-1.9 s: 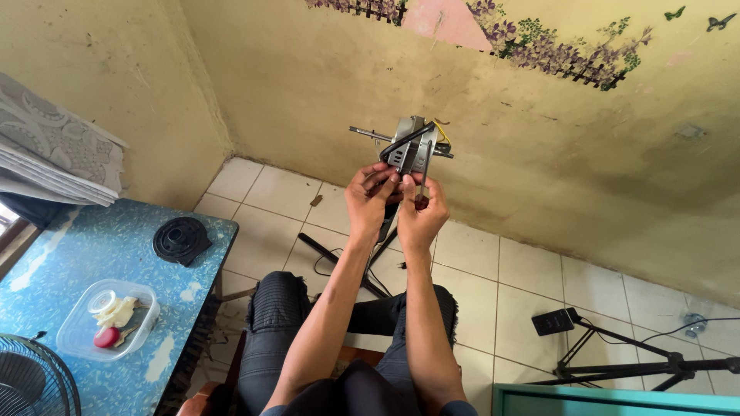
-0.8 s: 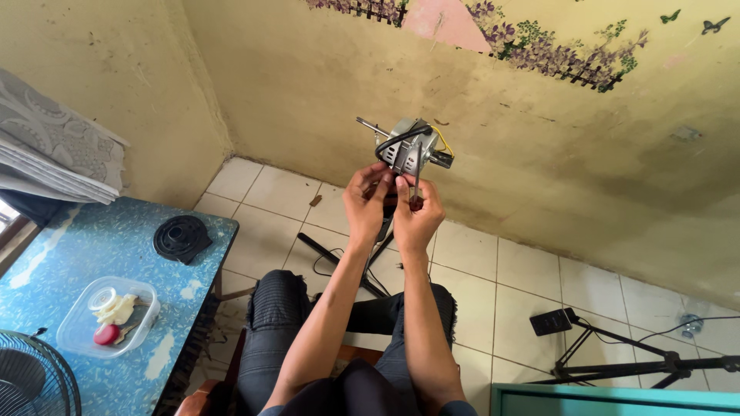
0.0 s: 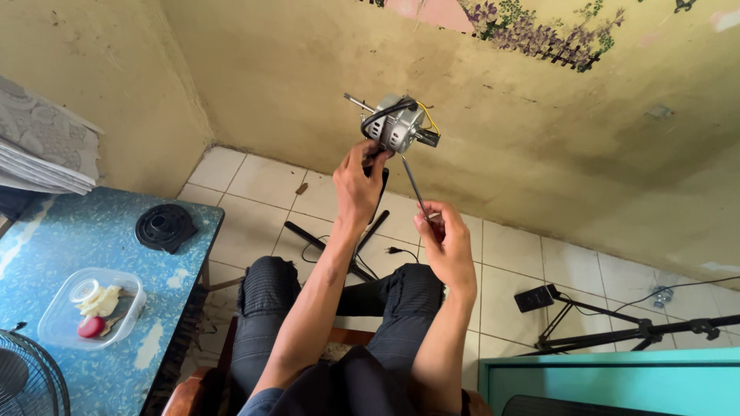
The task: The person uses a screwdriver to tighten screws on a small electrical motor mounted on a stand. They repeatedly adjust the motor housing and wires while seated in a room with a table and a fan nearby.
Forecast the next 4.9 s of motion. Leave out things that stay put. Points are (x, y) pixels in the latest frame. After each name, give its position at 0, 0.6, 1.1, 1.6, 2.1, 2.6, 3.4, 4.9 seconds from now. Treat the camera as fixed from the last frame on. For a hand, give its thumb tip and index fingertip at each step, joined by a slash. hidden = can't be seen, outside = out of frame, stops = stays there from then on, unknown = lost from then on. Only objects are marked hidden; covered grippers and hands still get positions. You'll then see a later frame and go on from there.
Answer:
red-handled screwdriver: (422, 206) (420, 213) (415, 202) (420, 205) (425, 203) (424, 202) (424, 197) (435, 189)
left hand: (385, 154)/(374, 144) (373, 153)/(368, 141) (374, 155)/(368, 141) (369, 154)/(367, 141) (372, 153)/(368, 141) stops
right hand: (417, 217)/(422, 206) (400, 234)/(413, 203) (414, 228)/(422, 208) (422, 225)/(426, 203) (427, 223)/(431, 203) (427, 221)/(431, 199) (426, 219)/(445, 204) (456, 213)/(464, 201)

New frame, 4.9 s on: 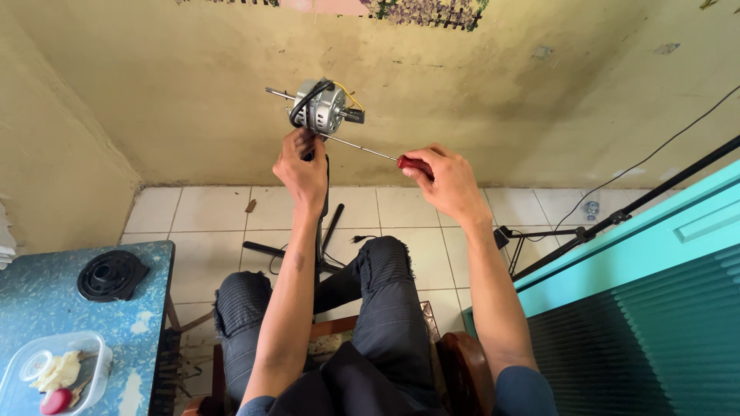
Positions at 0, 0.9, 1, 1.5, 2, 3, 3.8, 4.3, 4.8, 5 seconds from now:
red-handled screwdriver: (379, 154) (373, 156) (371, 155) (376, 160) (370, 156) (371, 154) (369, 166) (370, 166) (373, 168) (374, 163)
left hand: (316, 138)/(305, 129) (315, 136)/(306, 132) (317, 136)/(306, 135) (318, 136)/(306, 138) (316, 135)/(305, 135) (316, 135)/(303, 134) (341, 130)/(306, 139) stops
right hand: (405, 170)/(408, 158) (394, 171)/(402, 159) (392, 171)/(401, 161) (390, 177)/(401, 164) (391, 174)/(395, 156) (392, 170)/(399, 161) (384, 182)/(395, 170) (382, 179)/(397, 180) (386, 180)/(401, 180) (396, 182)/(403, 164)

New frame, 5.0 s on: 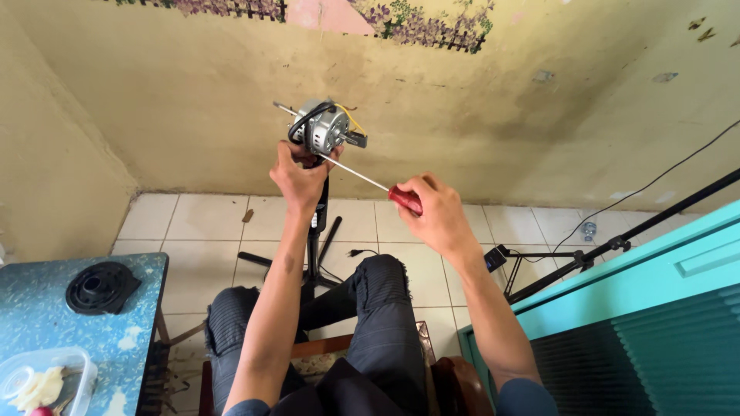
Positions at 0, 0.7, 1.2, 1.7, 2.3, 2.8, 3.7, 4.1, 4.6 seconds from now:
red-handled screwdriver: (373, 183) (374, 181) (373, 181) (372, 182) (401, 185) (362, 186) (253, 170) (257, 181) (242, 183)
silver electric fan motor: (321, 126) (325, 125) (325, 125) (325, 124) (314, 131) (303, 127) (310, 120) (315, 129) (312, 128)
left hand: (339, 147)/(305, 155) (342, 147)/(309, 155) (340, 147)/(309, 156) (341, 145)/(309, 151) (309, 156)/(297, 139) (300, 176)/(303, 163) (253, 175)/(256, 165) (258, 186)/(260, 172) (243, 191)/(249, 175)
right hand: (395, 203)/(402, 185) (392, 200)/(397, 186) (389, 197)/(396, 193) (386, 197)/(392, 194) (417, 204)/(410, 199) (363, 217)/(361, 200) (289, 151)/(311, 115) (301, 165)/(321, 106) (306, 156)/(326, 107)

